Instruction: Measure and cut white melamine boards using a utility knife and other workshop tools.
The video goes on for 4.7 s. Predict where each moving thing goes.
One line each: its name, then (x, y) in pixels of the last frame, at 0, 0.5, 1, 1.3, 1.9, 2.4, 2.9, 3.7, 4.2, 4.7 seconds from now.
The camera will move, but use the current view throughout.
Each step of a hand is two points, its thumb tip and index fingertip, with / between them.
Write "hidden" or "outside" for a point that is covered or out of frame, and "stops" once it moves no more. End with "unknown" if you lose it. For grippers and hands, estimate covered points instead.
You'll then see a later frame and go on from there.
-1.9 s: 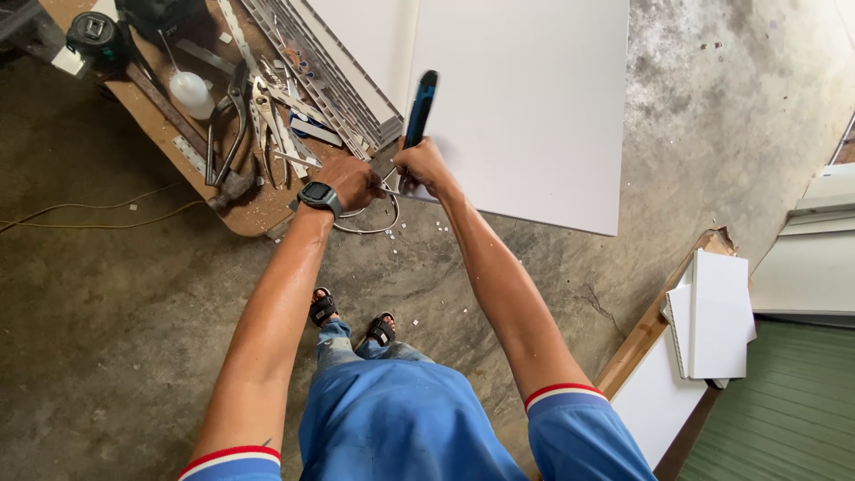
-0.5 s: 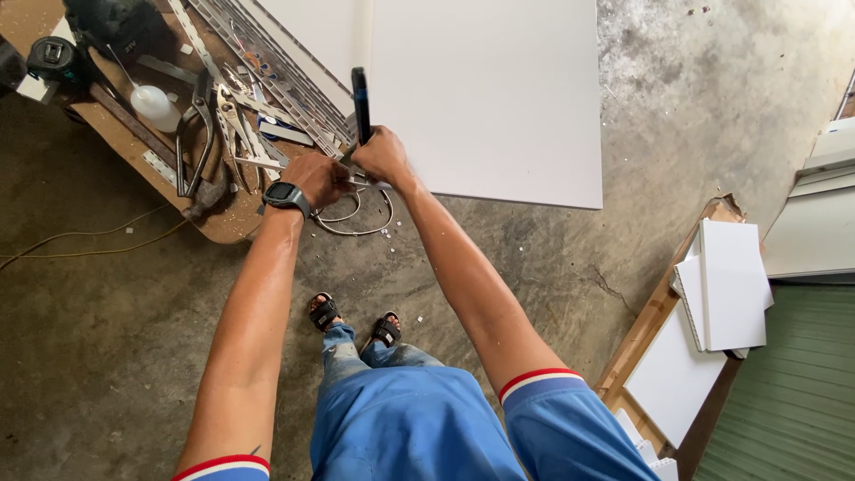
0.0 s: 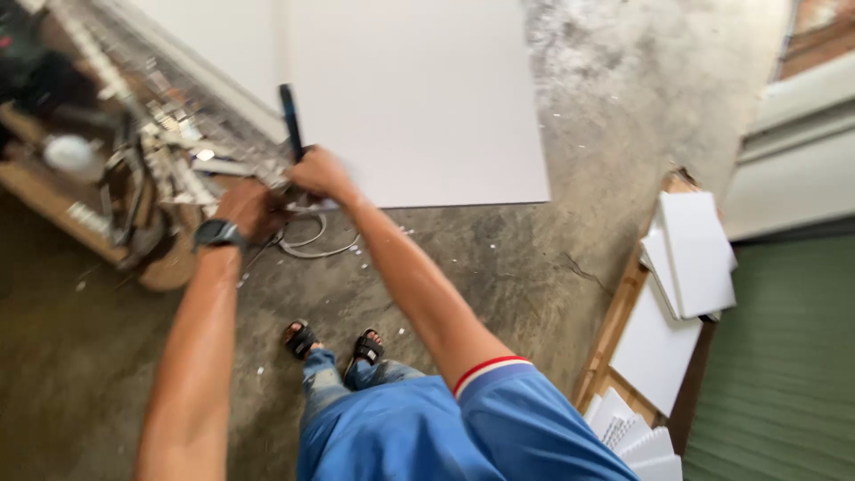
black and blue utility knife: (293, 130) (305, 129) (294, 132) (301, 125) (300, 122) (355, 107) (401, 124) stops
short white plastic strip: (195, 200) (206, 189) (202, 189) (202, 188) (209, 184) (207, 196) (211, 189) (229, 202) (241, 227) (260, 288)
left hand: (284, 215)/(284, 209) (295, 200)/(294, 193) (298, 197)/(295, 192) (297, 198)/(295, 193) (298, 200)/(297, 196) (305, 197)/(304, 185) (307, 188)/(305, 191) (317, 191)/(315, 191) (307, 195)/(314, 192) (282, 186)/(287, 194)
right hand: (289, 173)/(301, 181) (294, 159)/(305, 163) (303, 165)/(304, 159) (300, 160)/(302, 158) (310, 166)/(310, 167) (347, 150)/(357, 154) (339, 187)/(351, 136) (328, 189)/(347, 145) stops

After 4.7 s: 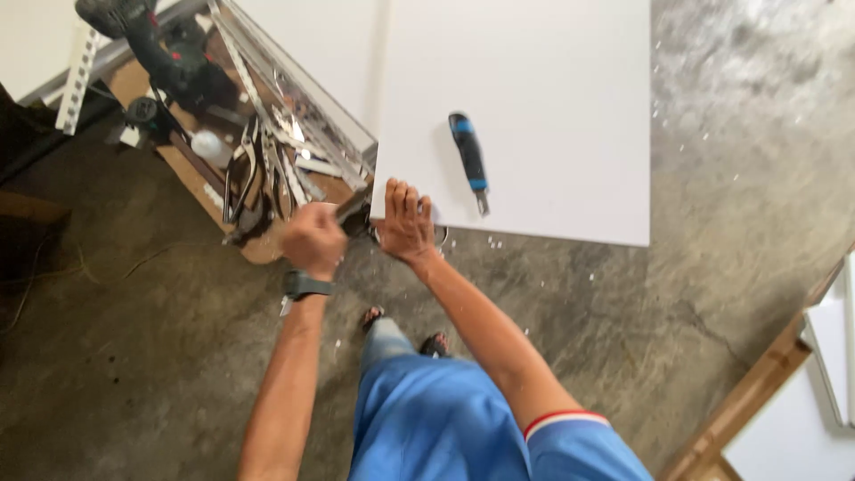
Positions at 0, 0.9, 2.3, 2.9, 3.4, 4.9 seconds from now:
black and blue utility knife: (470, 158) (455, 146) (384, 271) (390, 275) (388, 274) (421, 318)
large white board: (514, 114) (514, 114) (514, 114) (514, 114) (514, 114) (458, 159)
short white plastic strip: (290, 294) (340, 272) (290, 187) (289, 183) (287, 182) (285, 225)
left hand: (328, 207)/(332, 214) (354, 218)/(352, 201) (364, 194)/(374, 162) (364, 183)/(372, 167) (363, 185)/(369, 171) (364, 252)/(371, 208)
right hand: (373, 216)/(394, 176) (473, 172)/(438, 150) (336, 259)/(351, 256) (340, 254)/(354, 256) (338, 254)/(352, 259) (379, 286)/(389, 292)

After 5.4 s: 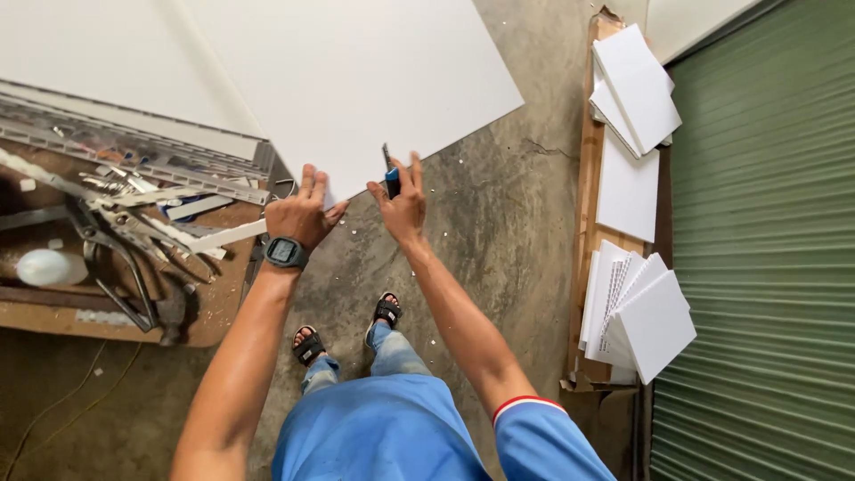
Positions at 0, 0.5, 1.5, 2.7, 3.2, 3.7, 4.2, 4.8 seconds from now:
black and blue utility knife: (393, 184) (438, 169) (382, 283) (364, 247) (373, 226) (370, 255) stops
large white board: (350, 77) (358, 75) (366, 92) (354, 85) stops
short white plastic strip: (234, 234) (241, 233) (225, 240) (214, 218) stops
left hand: (346, 202)/(321, 173) (349, 198)/(324, 171) (319, 179)/(308, 157) (327, 175)/(305, 143) (322, 172)/(302, 139) (322, 163)/(302, 144) stops
right hand: (374, 183)/(401, 162) (440, 135)/(434, 151) (375, 245)/(369, 248) (349, 233)/(355, 235) (359, 216)/(363, 206) (363, 249)/(369, 236) (350, 224)/(357, 245) (341, 220)/(354, 240)

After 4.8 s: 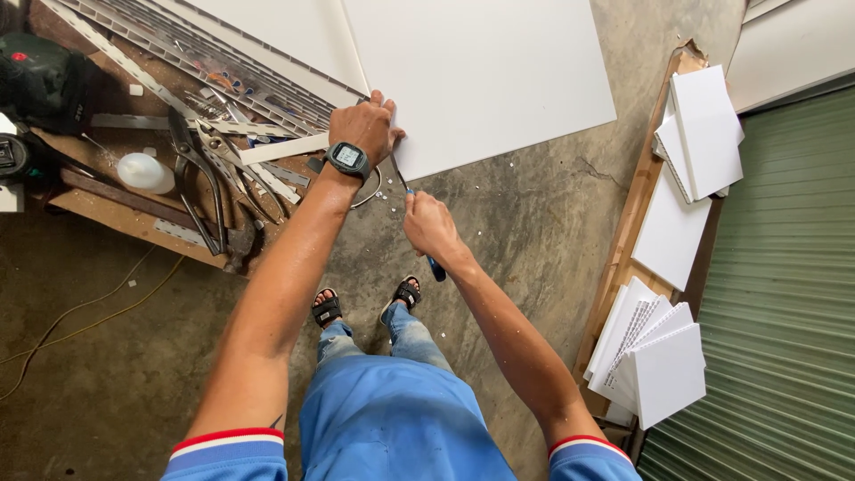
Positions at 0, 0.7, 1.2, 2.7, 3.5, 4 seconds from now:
black and blue utility knife: (423, 230) (426, 242) (421, 233) (413, 228) (438, 188) (450, 221)
short white plastic strip: (289, 147) (313, 223) (322, 207) (328, 210) (294, 122) (329, 131)
left hand: (401, 130)/(386, 108) (380, 144)/(369, 114) (394, 139)/(385, 146) (395, 148)/(384, 145) (397, 147)/(417, 100) (421, 184)/(435, 132)
right hand: (408, 192)/(412, 216) (424, 210)/(416, 204) (407, 200)/(409, 172) (396, 222)/(410, 177) (416, 182)/(428, 142) (430, 201)/(446, 179)

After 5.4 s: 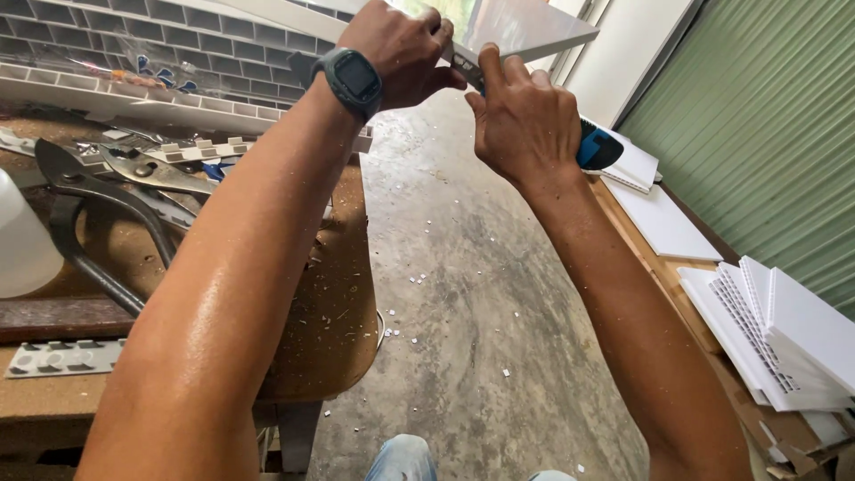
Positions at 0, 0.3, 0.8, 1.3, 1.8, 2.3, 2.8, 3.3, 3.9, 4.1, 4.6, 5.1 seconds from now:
short white plastic strip: (294, 16) (309, 19) (310, 27) (316, 28) (323, 29) (318, 38) hidden hidden hidden hidden hidden hidden
left hand: (467, 79)/(430, 30) (461, 97)/(432, 23) (460, 93)/(432, 23) (460, 88)/(433, 23) (463, 84)/(431, 11) (462, 87)/(424, 25) (458, 77)/(422, 37) (455, 100)/(439, 42) (462, 88)/(427, 38) (461, 93)/(433, 34) (464, 84)/(434, 33) (463, 82)/(431, 38)
right hand: (473, 97)/(494, 51) (476, 119)/(495, 56) (476, 116)/(490, 60) (472, 112)/(489, 56) (477, 102)/(493, 56) (476, 110)/(486, 39) (469, 102)/(488, 39) (484, 106)/(499, 50) (479, 111)/(491, 53) (479, 115)/(492, 55) (473, 111)/(492, 53) (478, 102)/(487, 48)

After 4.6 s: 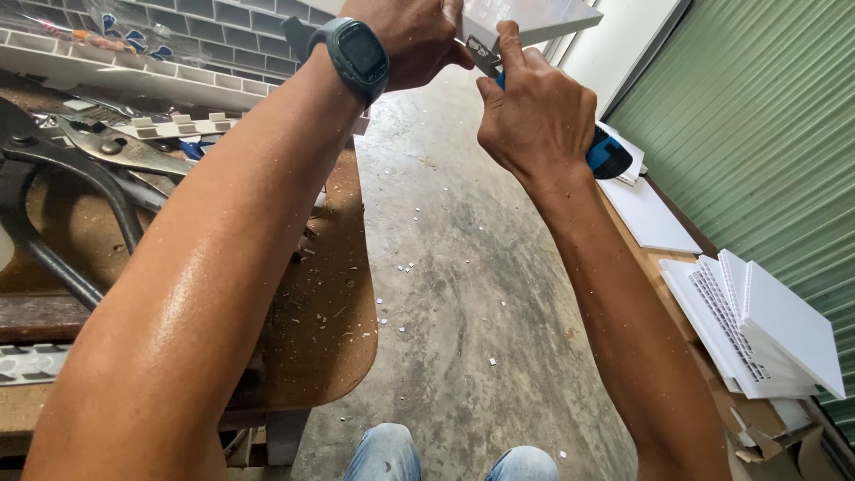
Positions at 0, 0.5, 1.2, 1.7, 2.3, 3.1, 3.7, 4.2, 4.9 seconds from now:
black and blue utility knife: (548, 111) (561, 90) (531, 110) (544, 111) (534, 108) (534, 102) (542, 84) (567, 109) outside
large white board: (524, 15) (524, 15) (524, 15) (524, 15) (524, 15) (524, 15) (524, 15) outside outside
left hand: (472, 57)/outside (472, 54)/(440, 5) (463, 44)/outside (467, 64)/(429, 13) (465, 59)/(432, 23) (465, 45)/(422, 30) (465, 66)/(409, 34) outside outside
right hand: (482, 86)/(506, 23) (487, 76)/(501, 17) (472, 74)/(500, 17) (478, 83)/(501, 20) (467, 81)/(487, 22) (474, 64)/(499, 15) (500, 40)/outside (571, 14)/(531, 44) outside

